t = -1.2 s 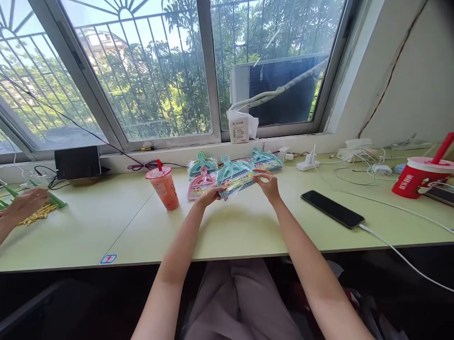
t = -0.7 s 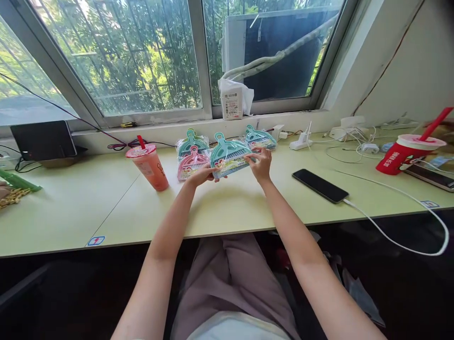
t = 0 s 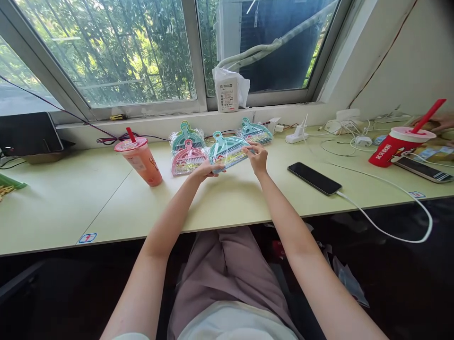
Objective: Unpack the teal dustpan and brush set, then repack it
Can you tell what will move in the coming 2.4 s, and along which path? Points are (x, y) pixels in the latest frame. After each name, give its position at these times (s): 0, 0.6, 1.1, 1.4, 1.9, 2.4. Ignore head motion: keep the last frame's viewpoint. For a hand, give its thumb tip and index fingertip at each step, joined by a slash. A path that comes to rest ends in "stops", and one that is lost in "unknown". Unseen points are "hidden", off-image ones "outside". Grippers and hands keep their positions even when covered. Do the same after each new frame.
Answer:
packaged teal dustpan and brush set: (228, 151) (228, 150) (232, 147) (227, 147) (203, 162) (190, 162)
left hand: (227, 167)/(224, 164) (227, 170)/(225, 164) (230, 159)/(221, 146) (219, 154)/(214, 150) (192, 172)/(190, 169) (178, 174)/(176, 173)
right hand: (243, 147)/(242, 148) (241, 151)/(245, 145) (244, 152)/(247, 153) (238, 151)/(241, 152) (218, 172)/(221, 172) (206, 167)/(209, 168)

